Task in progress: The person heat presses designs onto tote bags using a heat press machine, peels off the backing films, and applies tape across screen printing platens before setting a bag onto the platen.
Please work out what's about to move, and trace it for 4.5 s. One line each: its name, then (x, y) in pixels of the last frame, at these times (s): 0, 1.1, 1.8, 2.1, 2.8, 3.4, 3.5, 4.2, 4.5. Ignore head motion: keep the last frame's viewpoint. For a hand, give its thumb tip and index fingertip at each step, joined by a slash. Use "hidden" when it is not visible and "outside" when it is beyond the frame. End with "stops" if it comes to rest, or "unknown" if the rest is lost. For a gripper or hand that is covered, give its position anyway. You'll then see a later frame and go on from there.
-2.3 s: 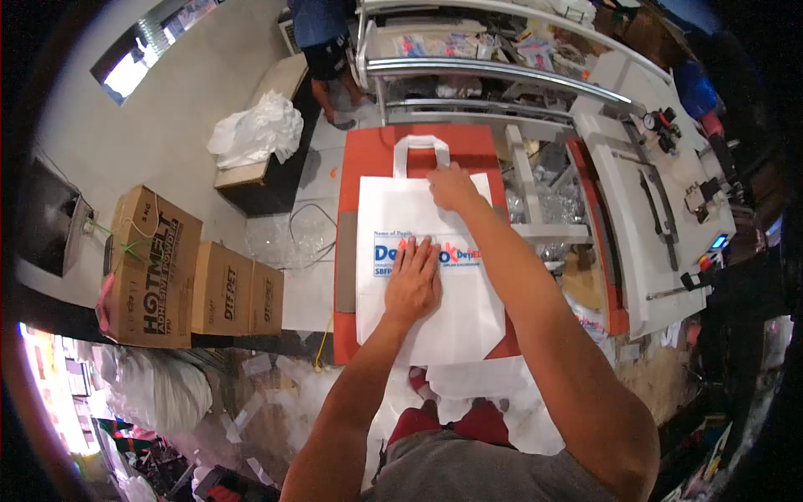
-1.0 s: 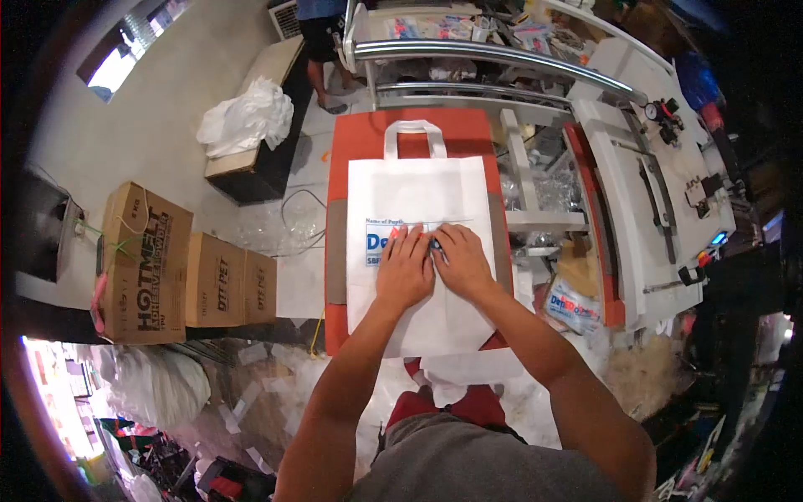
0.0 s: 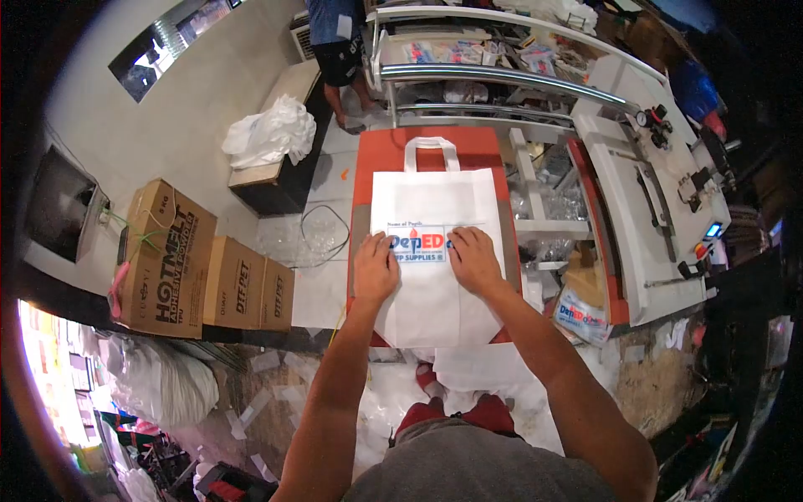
white sliding heat press head: (650, 201) (650, 201) (651, 193) (644, 193) (529, 211) (435, 216) (429, 202) stops
left hand: (390, 251)/(390, 236) (393, 251)/(389, 234) (305, 358)/(303, 357) (338, 411)/(335, 411) (390, 408)/(385, 407) (477, 487)/(476, 489) (475, 493)/(478, 493) (509, 452)/(507, 454) (632, 333)/(629, 329)
right hand: (452, 248)/(453, 232) (453, 249)/(455, 232) (683, 263)/(691, 261) (674, 264)/(680, 266) (587, 294)/(588, 283) (528, 340)/(525, 311) (549, 355)/(544, 335) (657, 330)/(655, 330) (685, 262)/(688, 253)

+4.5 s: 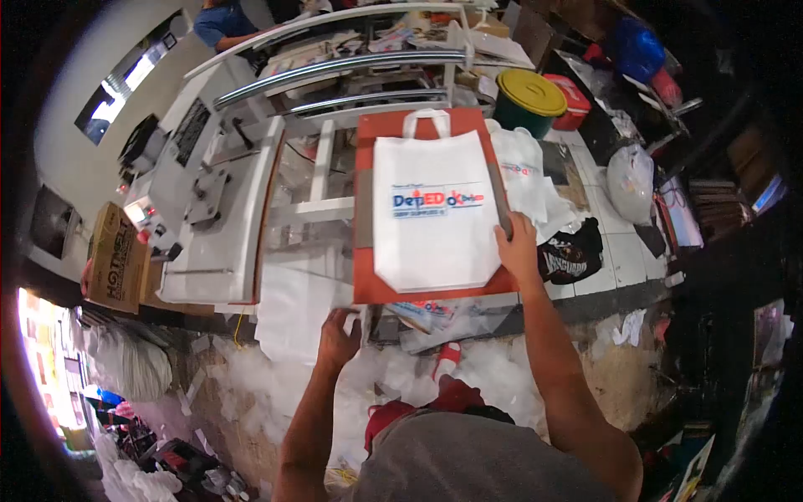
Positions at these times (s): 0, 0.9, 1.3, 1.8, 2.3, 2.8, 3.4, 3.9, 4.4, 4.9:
clear DepED logo transfer film: (438, 201) (391, 204) hidden hidden hidden hidden hidden hidden hidden hidden
white tote bag: hidden hidden hidden (274, 300) (290, 324) (293, 319) (287, 333) (259, 184) (435, 206) (435, 211)
left hand: (359, 317)/(356, 311) (346, 194)/(340, 196) (360, 375)/(354, 373) (318, 383)/(318, 384) (332, 438)/(335, 441) (315, 375)/(315, 374) (252, 353)/(270, 356) (164, 216)/(147, 173) (382, 226)/(381, 212) (383, 237)/(379, 218)
right hand: (499, 226)/(510, 213) (496, 223)/(511, 204) (495, 222)/(509, 205) (346, 341)/(345, 334) (317, 286)/(322, 278) (321, 270)/(326, 266) (332, 310)/(333, 293) (402, 111)/(392, 76) (484, 209)/(481, 202) (491, 212)/(490, 202)

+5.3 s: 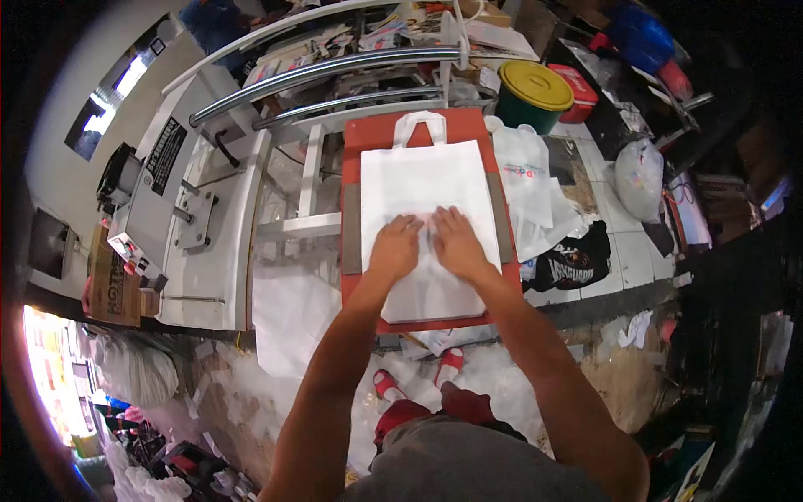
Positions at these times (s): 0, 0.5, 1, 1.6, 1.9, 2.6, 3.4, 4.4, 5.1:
clear DepED logo transfer film: hidden hidden hidden hidden hidden (394, 357) (431, 220) stops
left hand: (417, 240)/(419, 218) (406, 224)/(387, 192) (356, 242)/(334, 216) (341, 450)/(336, 445) (324, 453)/(320, 449) (376, 400)/(372, 376) (379, 209)/(371, 201) (391, 256)/(379, 231) (314, 380)/(304, 368)
right hand: (438, 233)/(437, 212) (447, 231)/(467, 188) (517, 221)/(536, 205) (436, 315)/(441, 303) (446, 304)/(453, 294) (406, 378)/(401, 373) (489, 234)/(495, 213) (470, 247)/(475, 222) (377, 238)/(376, 232)

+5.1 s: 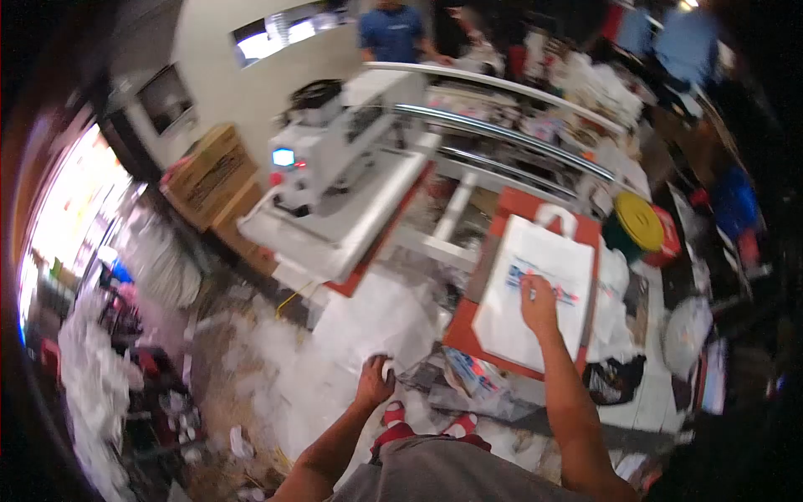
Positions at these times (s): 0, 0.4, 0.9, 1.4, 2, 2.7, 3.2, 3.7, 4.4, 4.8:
white sliding heat press head: (330, 169) (307, 171) (338, 186) (458, 227) (527, 254) stops
white tote bag: hidden hidden hidden (360, 332) (360, 332) (360, 332) (360, 332) (375, 326) (368, 332) (343, 329)
left hand: (391, 368)/(388, 354) (314, 464)/(314, 464) (307, 452)/(307, 452) (316, 393)/(316, 392) (305, 357)/(305, 354) (337, 226)/(338, 218) (302, 194)/(300, 195) (283, 363)/(283, 364) (319, 359)/(320, 359) (301, 324)/(302, 315)
right hand: (525, 280)/(525, 276) (286, 220)/(284, 205) (322, 231)/(323, 217) (426, 268)/(444, 276) (507, 291)/(514, 301) (350, 242)/(364, 231) (364, 259)/(379, 251) (407, 328)/(423, 327) (400, 344)/(404, 345) (379, 352)/(388, 344)

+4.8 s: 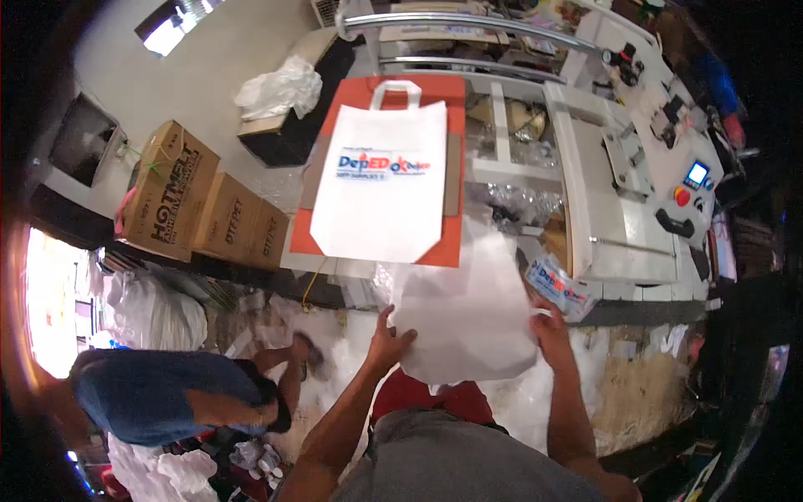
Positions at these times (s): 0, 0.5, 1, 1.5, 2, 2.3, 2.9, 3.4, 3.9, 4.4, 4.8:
white tote bag: (462, 307) (215, 28) (384, 179) (379, 175) (386, 179) stops
clear DepED logo transfer film: hidden hidden hidden hidden hidden hidden hidden hidden hidden (378, 185) (378, 156)
left hand: (412, 327)/(398, 312) (121, 73)/(92, 61) (319, 200)/(319, 182) (340, 186)/(341, 170) (370, 169)/(367, 144) (375, 173)/(375, 147) (382, 172)/(382, 150) (381, 171)/(380, 149) (387, 176)/(384, 150) (336, 184)/(336, 175) (339, 151)/(334, 142)
right hand: (531, 318)/(533, 304) outside (437, 195)/(436, 184) (397, 176)/(395, 161) (399, 167)/(415, 143) (512, 257)/(520, 253) (579, 282)/(586, 279) (578, 281)/(586, 278) (525, 314)/(525, 315) (439, 162)/(440, 158) (406, 171)/(410, 153)

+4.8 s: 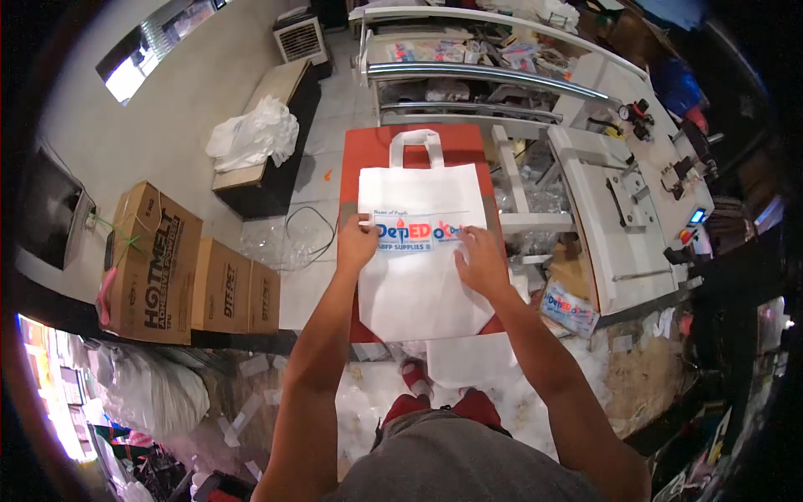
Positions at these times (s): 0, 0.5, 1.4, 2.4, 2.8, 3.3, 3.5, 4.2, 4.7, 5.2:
white sliding heat press head: (636, 201) (636, 201) (636, 201) (649, 199) (642, 195) (602, 206) (558, 209) (416, 206) (392, 196) (392, 196)
left hand: (378, 226)/(367, 215) (389, 251)/(385, 232) (389, 252)/(385, 231) (289, 351)/(288, 353) (329, 407)/(328, 409) (351, 401)/(352, 403) (383, 406)/(382, 408) (470, 479)/(473, 481) (490, 476)/(492, 477) (597, 327)/(596, 324)

